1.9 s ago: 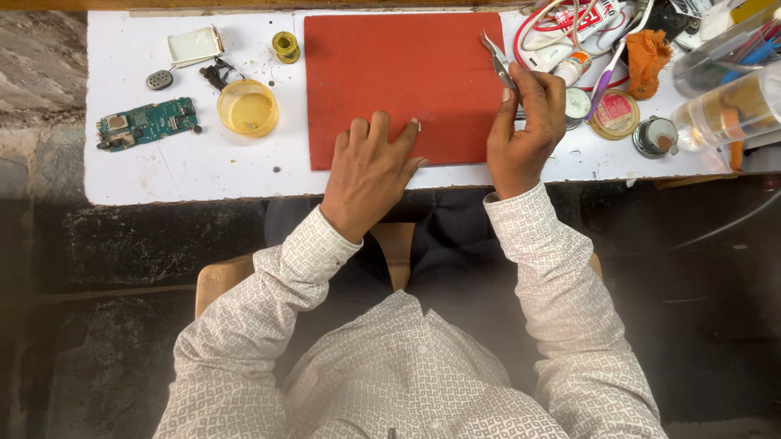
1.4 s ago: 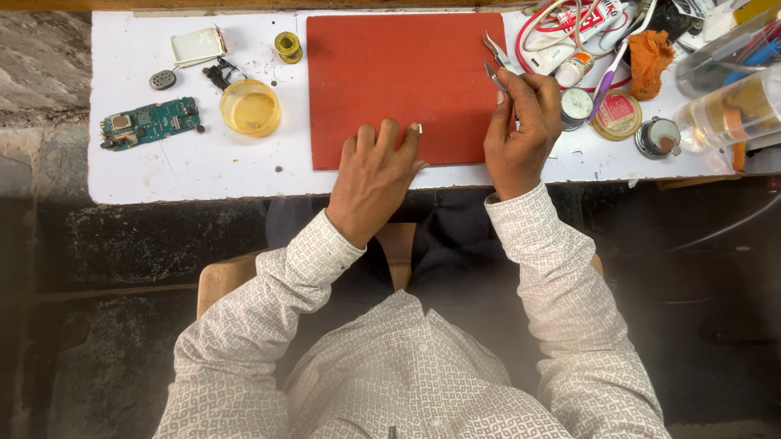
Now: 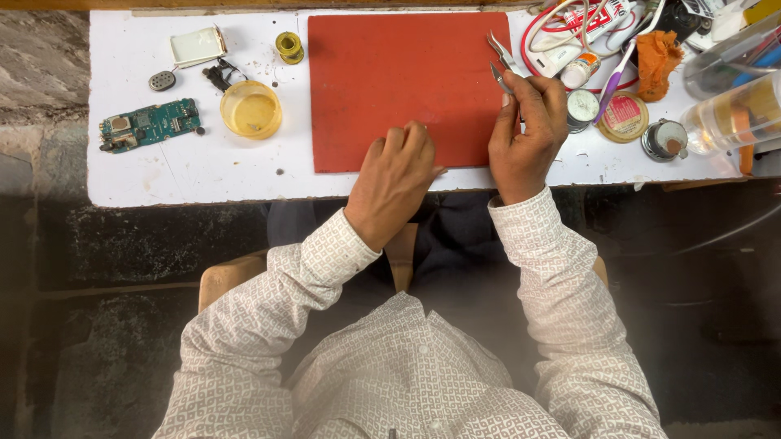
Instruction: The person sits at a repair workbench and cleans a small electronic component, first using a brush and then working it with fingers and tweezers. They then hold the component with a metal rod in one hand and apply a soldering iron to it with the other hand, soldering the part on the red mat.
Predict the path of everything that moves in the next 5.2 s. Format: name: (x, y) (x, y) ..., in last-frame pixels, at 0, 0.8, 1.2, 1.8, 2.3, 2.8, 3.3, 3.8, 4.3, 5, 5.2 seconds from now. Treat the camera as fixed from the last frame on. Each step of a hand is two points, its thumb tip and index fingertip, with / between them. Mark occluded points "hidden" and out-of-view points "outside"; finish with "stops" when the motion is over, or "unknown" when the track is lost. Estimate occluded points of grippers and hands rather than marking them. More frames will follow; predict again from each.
silver craft knife: (516, 104) (514, 124) (513, 129) (516, 129) (518, 129) (519, 130) (520, 130) (520, 131) (523, 116) (535, 154) (526, 154)
left hand: (437, 170)/(418, 140) (431, 188)/(418, 144) (444, 205)/(417, 152) (430, 193)/(413, 160) (417, 157)/(418, 149) (414, 162)/(411, 154) (415, 162)/(411, 154) (417, 165)/(411, 157) (412, 159)/(410, 151) (303, 151)/(201, 115) (303, 154)/(213, 115)
right hand: (512, 97)/(508, 73) (509, 118)/(508, 96) (507, 125)/(506, 103) (511, 124)/(509, 105) (512, 124)/(510, 104) (512, 126)/(512, 106) (512, 127)/(510, 107) (511, 125)/(511, 106) (517, 109)/(520, 94) (524, 157)/(522, 119) (537, 155)/(511, 134)

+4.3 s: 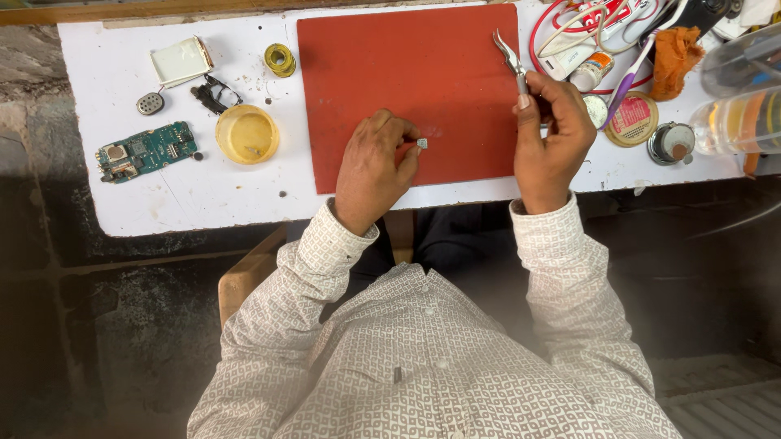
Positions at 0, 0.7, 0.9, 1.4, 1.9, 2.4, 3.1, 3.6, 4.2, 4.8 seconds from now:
silver craft knife: (528, 104) (538, 149) (530, 151) (452, 189) (453, 197) (444, 196) (451, 179) (484, 160) (482, 191) (467, 192)
round yellow flux tub: (246, 134) (246, 134) (252, 132) (345, 146) (367, 153) (379, 154) (378, 156) (304, 142) (224, 142) (224, 142)
left hand: (413, 148)/(410, 141) (301, 141)/(193, 120) (300, 141)/(205, 113) (364, 165)/(314, 121) (372, 170)/(356, 137) (371, 171)/(385, 147) (374, 172)/(384, 150) (326, 162)/(270, 128) (273, 162)/(231, 140) (418, 178)/(417, 150)
right hand: (522, 96)/(527, 79) (527, 152)/(528, 110) (540, 154)/(515, 129) (420, 183)/(418, 171) (430, 184)/(418, 173) (421, 176)/(414, 167) (424, 164)/(419, 151) (467, 167)/(465, 149) (465, 184)/(473, 174) (454, 183)/(458, 175)

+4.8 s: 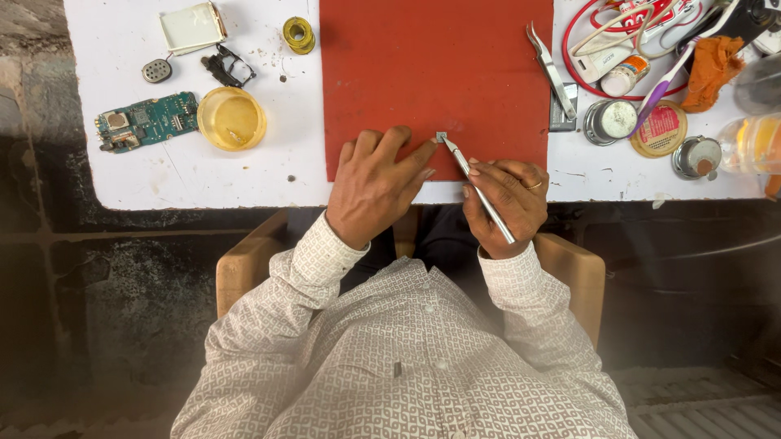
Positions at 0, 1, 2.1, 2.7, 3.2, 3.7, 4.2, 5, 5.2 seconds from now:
silver craft knife: (478, 190) (475, 189) (473, 190) (475, 192) (507, 190) (490, 196) (446, 194) (496, 170) (513, 181)
round yellow flux tub: (231, 118) (231, 118) (231, 118) (231, 118) (231, 118) (292, 122) (376, 143) (268, 113) (236, 113)
left hand: (429, 172)/(431, 143) (427, 168)/(432, 141) (427, 166)/(432, 141) (427, 166)/(430, 140) (335, 131)/(257, 113) (307, 134)/(260, 107) (374, 159)/(393, 145) (304, 133)/(234, 99) (272, 134)/(215, 109)
right hand: (465, 179)/(471, 172) (462, 180)/(469, 171) (461, 180)/(467, 171) (464, 184)/(469, 175) (490, 179)/(497, 169) (470, 188)/(476, 174) (425, 179)/(428, 169) (492, 170)/(490, 157) (498, 176)/(506, 163)

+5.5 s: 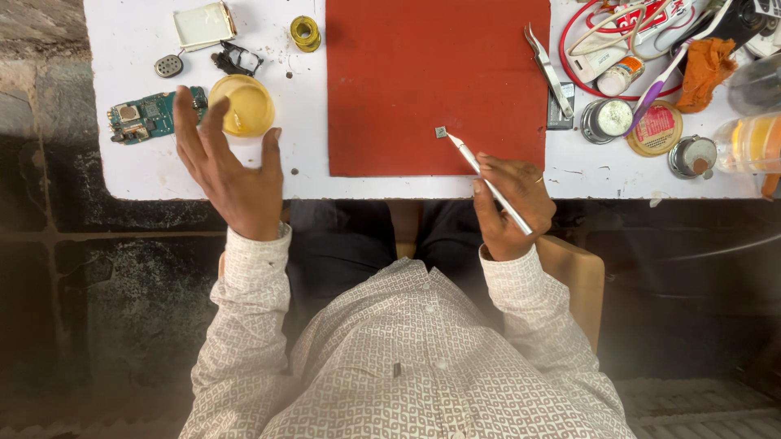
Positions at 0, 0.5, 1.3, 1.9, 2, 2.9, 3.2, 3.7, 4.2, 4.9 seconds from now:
silver craft knife: (488, 183) (481, 184) (469, 188) (466, 188) (465, 188) (464, 191) (464, 190) (512, 176) (495, 177) (486, 183)
left hand: (277, 130)/(231, 104) (418, 134)/(406, 130) (431, 126)/(417, 121) (431, 126)/(417, 121) (431, 126)/(417, 121) (431, 126)/(417, 121) (432, 126)/(417, 121) (434, 122)/(417, 120) (422, 159)/(435, 137) (421, 159)/(435, 137)
right hand: (477, 177)/(484, 168) (469, 175)/(474, 169) (464, 191)/(459, 181) (460, 191)/(450, 184) (459, 191)/(450, 184) (457, 190)/(449, 188) (457, 190)/(449, 188) (499, 169)/(508, 157) (477, 169)/(488, 158) (471, 175)/(479, 167)

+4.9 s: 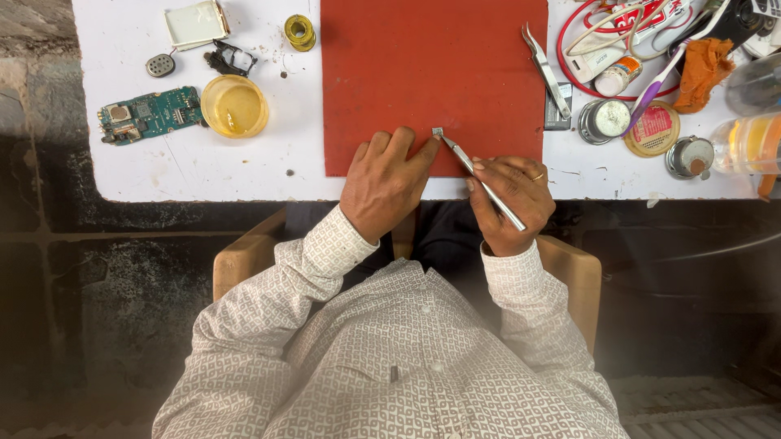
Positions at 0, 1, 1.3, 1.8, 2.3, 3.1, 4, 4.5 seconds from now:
silver craft knife: (483, 183) (481, 177) (476, 179) (478, 177) (477, 175) (475, 182) (489, 188) (520, 179)
left hand: (418, 158)/(432, 137) (432, 165)/(436, 137) (434, 163)/(436, 137) (427, 162)/(436, 137) (423, 163)/(432, 139) (413, 145)/(435, 125) (427, 139)/(431, 123) (430, 130)/(429, 123)
right hand: (468, 175)/(476, 167) (465, 170)/(477, 160) (460, 173)/(470, 163) (464, 171)/(473, 159) (464, 171)/(472, 159) (462, 178)/(470, 168) (476, 180)/(482, 173) (510, 172)/(521, 161)

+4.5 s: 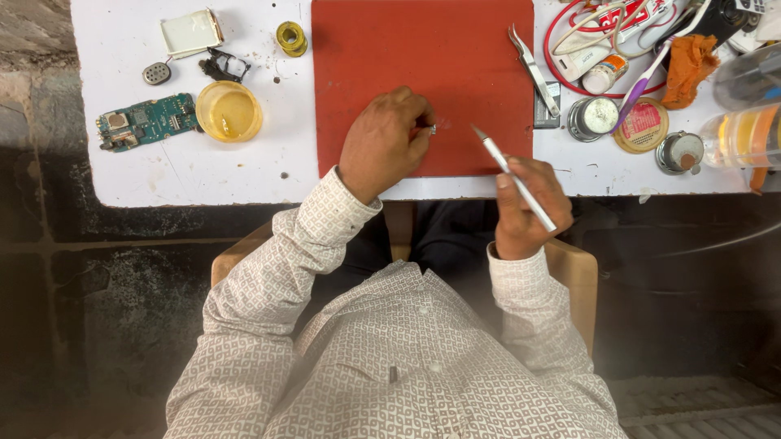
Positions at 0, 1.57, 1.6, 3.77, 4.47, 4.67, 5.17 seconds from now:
small square chip: (432, 129) (421, 124) (421, 124) (415, 126) (430, 137) stops
silver craft knife: (514, 178) (519, 78) (514, 76) (516, 86) stops
gray soldering iron: hidden hidden hidden hidden (531, 166) (529, 169) (547, 173)
left hand: (424, 132)/(423, 126) (416, 121)/(394, 124) (416, 122)/(394, 124) (379, 156)/(362, 157) (417, 132)/(396, 144) (414, 133)/(394, 145) (416, 126)/(395, 137)
right hand: (504, 172)/(514, 161) (511, 110)/(508, 81) (510, 112)/(506, 82) outside (498, 158)/(508, 146) (491, 162)/(501, 151) (521, 159)/(535, 150)

